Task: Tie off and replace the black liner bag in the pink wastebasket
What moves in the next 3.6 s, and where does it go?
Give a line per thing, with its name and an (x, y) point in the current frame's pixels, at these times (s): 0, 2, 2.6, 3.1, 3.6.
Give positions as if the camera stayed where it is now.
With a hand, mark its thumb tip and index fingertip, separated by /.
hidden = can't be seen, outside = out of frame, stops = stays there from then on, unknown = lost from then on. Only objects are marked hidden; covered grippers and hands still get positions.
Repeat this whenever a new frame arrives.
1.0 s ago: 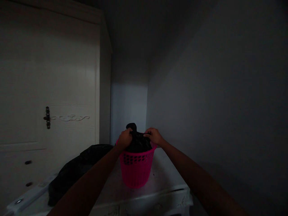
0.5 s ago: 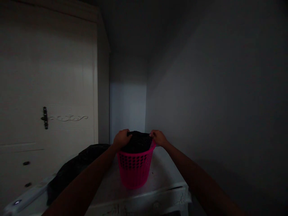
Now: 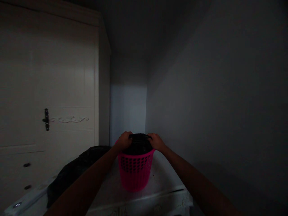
used black liner bag: (137, 146) (135, 154) (135, 153) (136, 155) (136, 164)
left hand: (134, 138)/(136, 138) (118, 143)/(119, 143) (121, 146)/(119, 147) (120, 154)/(120, 154) (115, 169)/(115, 165)
right hand: (147, 138)/(143, 140) (154, 138)/(149, 140) (149, 143)/(146, 144) (153, 151)/(150, 154) (157, 159)/(156, 163)

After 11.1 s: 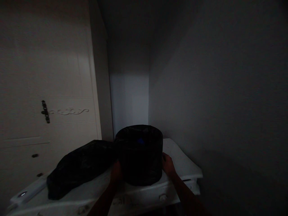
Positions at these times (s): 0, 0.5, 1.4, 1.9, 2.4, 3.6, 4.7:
used black liner bag: (140, 155) (140, 155) (139, 155) (139, 156) (139, 155) (141, 149) (141, 139)
left hand: (123, 165)/(125, 160) (123, 165)/(126, 160) (122, 164)/(125, 159) (123, 165)/(125, 160) (124, 165)/(126, 160) (124, 159)/(125, 146) (135, 141)/(135, 146)
right hand: (160, 153)/(157, 157) (160, 154)/(157, 157) (160, 154)/(158, 157) (160, 153)/(158, 157) (159, 153)/(158, 157) (156, 174)/(160, 152) (156, 121)/(153, 122)

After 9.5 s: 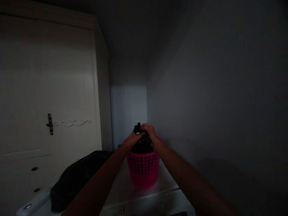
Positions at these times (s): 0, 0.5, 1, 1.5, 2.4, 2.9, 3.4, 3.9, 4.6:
used black liner bag: (142, 143) (141, 142) (138, 142) (139, 143) (140, 144) (138, 145) (139, 145) (138, 147) (141, 139)
pink plastic wastebasket: (143, 166) (143, 166) (143, 166) (143, 166) (143, 166) (143, 166) (143, 166) (140, 150) (142, 159)
left hand: (146, 133)/(144, 129) (142, 130)/(143, 131) (139, 130)/(139, 129) (136, 131)/(136, 133) (140, 140)/(136, 135) (137, 137)/(134, 135) (138, 136)/(135, 135) (137, 135)/(136, 136) (140, 130)/(140, 130)
right hand: (141, 127)/(141, 127) (134, 141)/(134, 127) (139, 129)/(137, 132) (141, 136)/(142, 133) (139, 134)/(137, 135) (138, 141)/(134, 136) unknown

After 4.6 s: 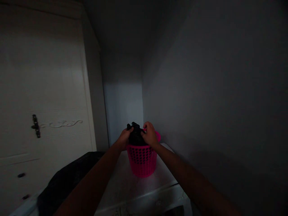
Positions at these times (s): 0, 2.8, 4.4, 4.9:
used black liner bag: (136, 137) hidden (169, 160) (169, 160)
empty black trash bag: (68, 179) (76, 181) outside (110, 204)
left hand: (135, 127)/(136, 128) (96, 185)/(99, 174) unknown

